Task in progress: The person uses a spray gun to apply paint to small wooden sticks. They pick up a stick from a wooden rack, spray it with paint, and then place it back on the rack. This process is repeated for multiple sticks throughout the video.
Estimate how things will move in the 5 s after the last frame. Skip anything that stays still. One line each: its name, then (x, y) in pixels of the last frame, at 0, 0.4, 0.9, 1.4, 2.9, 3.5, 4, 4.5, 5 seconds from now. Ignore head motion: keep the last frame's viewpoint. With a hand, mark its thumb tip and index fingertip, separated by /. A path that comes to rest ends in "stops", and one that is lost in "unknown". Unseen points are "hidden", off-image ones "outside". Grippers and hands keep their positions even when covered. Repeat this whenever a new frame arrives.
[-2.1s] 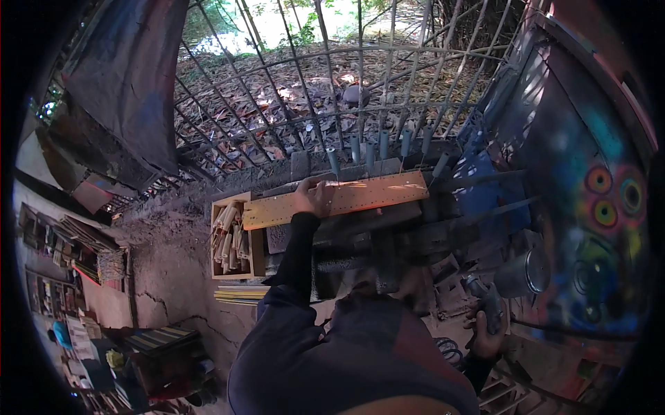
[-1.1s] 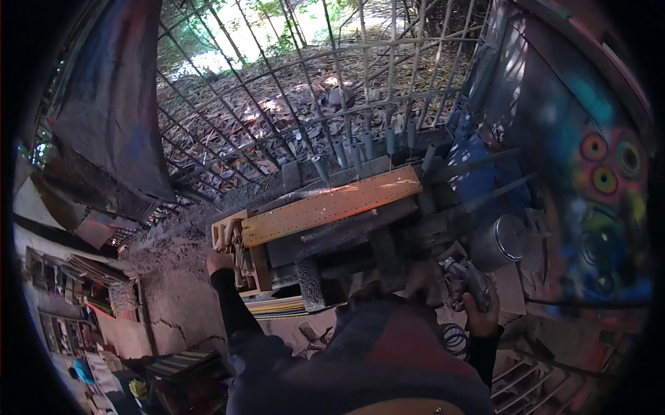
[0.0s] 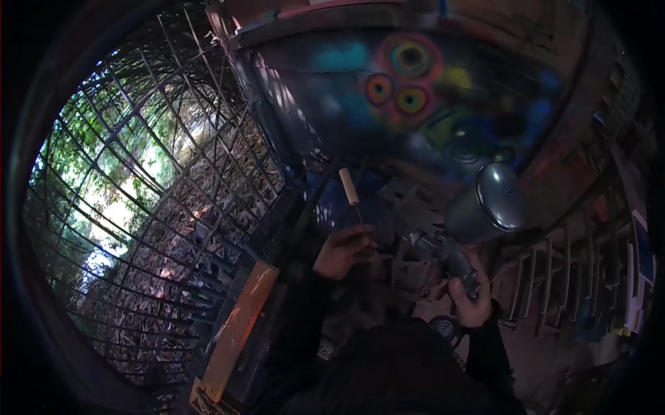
metal spray gun with paint cup: (461, 241) (465, 240) (465, 242) (467, 242) (500, 215) (482, 225) (480, 228) (483, 228) (488, 230)
wooden stick on thin rod: (349, 187) (356, 171) (348, 169) (337, 167) (345, 176) (338, 159) (331, 162) stops
left hand: (364, 239)/(370, 227) (360, 223)/(365, 218) (355, 223)/(356, 221) (353, 224)/(357, 216) (318, 203)/(315, 204) (329, 215)/(330, 212) (326, 219)/(329, 216) stops
right hand: (451, 281)/(451, 244) (453, 278)/(454, 244) (455, 282)/(454, 248) (460, 282)/(459, 244) (500, 257)/(487, 218) (474, 271)/(468, 232) (473, 273)/(468, 233) (475, 273)/(470, 233) (481, 276)/(475, 233)

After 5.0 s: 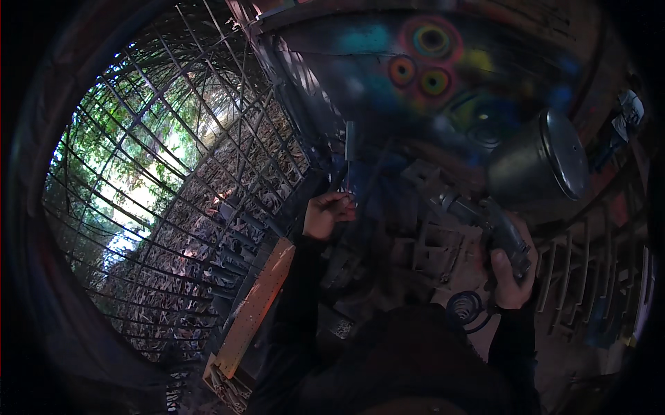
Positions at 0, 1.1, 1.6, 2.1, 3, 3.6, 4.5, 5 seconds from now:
metal spray gun with paint cup: (506, 207) (459, 225) (430, 236) (415, 240) (407, 241) (403, 243) (398, 248) (396, 253)
wooden stick on thin rod: (350, 141) (298, 238) (217, 313) (207, 307) (210, 302) (214, 300) stops
left hand: (346, 199)/(350, 197) (346, 269)/(347, 265) (257, 310)/(255, 309) (239, 310)/(237, 310) (242, 306)/(243, 306) (247, 305)/(247, 307) (247, 303)/(243, 307) (252, 297)/(251, 299)
right hand: (499, 252)/(493, 211) (458, 252)/(459, 235) (430, 255)/(427, 246) (418, 261)/(412, 251) (412, 266)/(407, 250) (409, 271)/(403, 250) (403, 275)/(399, 254) (401, 279)/(399, 257)

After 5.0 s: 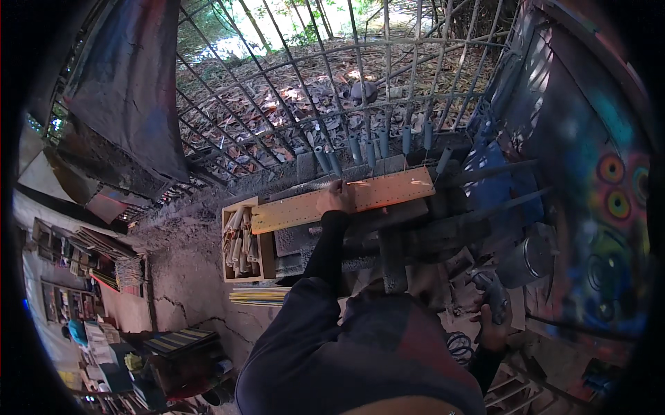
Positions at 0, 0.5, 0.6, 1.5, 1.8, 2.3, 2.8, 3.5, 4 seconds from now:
metal spray gun with paint cup: (501, 282) (499, 282) (498, 282) (498, 285) (497, 283) (475, 267) (460, 268) (535, 284) (557, 322)
wooden stick on thin rod: hidden hidden hidden hidden hidden (236, 220) (233, 223) (472, 175) (526, 194)
left hand: (344, 184)/(340, 184) (342, 183)/(340, 182) (343, 183)/(340, 182) (344, 184)/(340, 181) (336, 190)/(331, 191) (237, 231)/(232, 230) (232, 239)/(226, 238) (444, 230)/(452, 225) (507, 228)/(508, 222)
right hand: (486, 305)/(497, 286) (483, 305)/(495, 285) (482, 306)/(494, 285) (482, 308)/(493, 286) (479, 308)/(490, 286) (463, 297)/(471, 275) (446, 298)/(454, 272) (519, 304)/(527, 283) (535, 340)/(549, 321)

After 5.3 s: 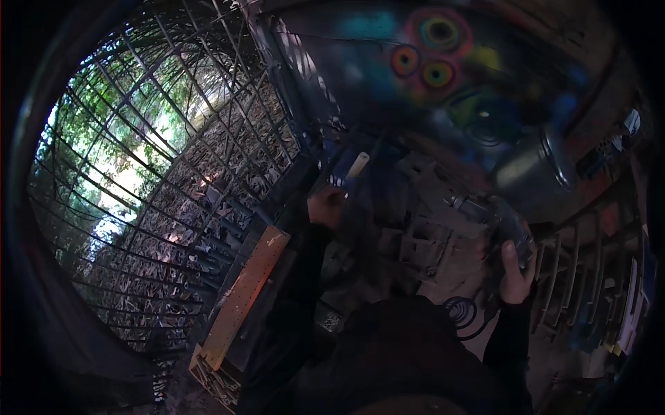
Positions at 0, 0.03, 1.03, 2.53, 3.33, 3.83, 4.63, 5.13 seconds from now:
metal spray gun with paint cup: (509, 205) (513, 205) (516, 203) (495, 201) (499, 207) (502, 210) (481, 218) (424, 229)
wooden stick on thin rod: (357, 166) (359, 165) (356, 155) (349, 146) (342, 145) (345, 145) (352, 181) (205, 298)
left hand: (344, 195)/(343, 192) (342, 192)/(342, 190) (332, 184)/(330, 185) (342, 194)/(342, 193) (339, 192)/(340, 193) (338, 192)/(342, 192) (352, 236)/(361, 232) (247, 324)/(246, 320)
right hand: (508, 240)/(500, 212) (512, 241)/(503, 212) (513, 242)/(502, 211) (486, 239)/(483, 205) (492, 247)/(486, 210) (496, 250)/(489, 213) (473, 251)/(475, 235) (424, 253)/(424, 241)

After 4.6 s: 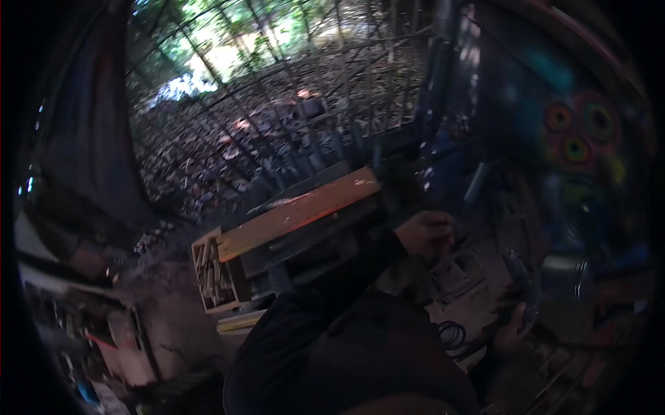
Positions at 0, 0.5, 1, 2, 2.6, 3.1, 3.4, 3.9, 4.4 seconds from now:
metal spray gun with paint cup: (540, 284) (496, 261) (477, 265) (468, 279) (464, 281) (455, 278) (453, 277) (451, 274) (456, 270)
wooden stick on thin rod: (476, 183) (268, 195) (237, 197) (273, 186) (259, 186) (248, 189) (246, 193) (265, 194) (265, 189)
left hand: (447, 227)/(454, 228) (296, 243)/(297, 239) (267, 223)/(264, 223) (282, 205)/(279, 205) (274, 203)/(271, 203) (269, 209)/(267, 209) (269, 210)/(267, 210) (274, 213)/(271, 211) (275, 212)/(272, 210)
right hand: (519, 306)/(526, 294) (484, 281)/(488, 271) (456, 299)/(471, 285) (457, 300)/(460, 294) (453, 300)/(459, 291) (448, 298)/(446, 288) (446, 296)/(443, 287) (444, 294)/(442, 285) (444, 297)/(451, 284)

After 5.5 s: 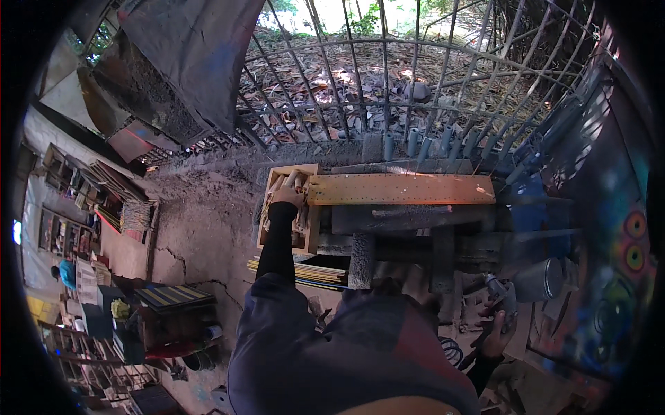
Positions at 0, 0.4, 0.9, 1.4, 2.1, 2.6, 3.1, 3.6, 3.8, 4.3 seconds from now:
metal spray gun with paint cup: (515, 290) (524, 304) (553, 324) (574, 352) (580, 347) (583, 344) (581, 343) (605, 357) stops
wooden stick on thin rod: (290, 182) (287, 181) (330, 62) (573, 221) (583, 225) (583, 225) (583, 227) (567, 223) (573, 221) (573, 222)
left hand: (302, 193)/(293, 175) (285, 193)/(280, 184) (370, 145)/(366, 125) (550, 256)/(554, 250) (560, 251)/(558, 250) (559, 252)/(556, 250) (558, 245)/(557, 246) (544, 221)/(546, 219) (549, 213)/(551, 214) (552, 210)/(554, 211)
right hand: (502, 312)/(503, 300) (513, 321)/(513, 309) (534, 339)/(539, 325) (560, 364)/(569, 346) (560, 362)/(573, 344) (562, 358)/(575, 340) (562, 358)/(575, 340) (594, 374)/(599, 350) stops

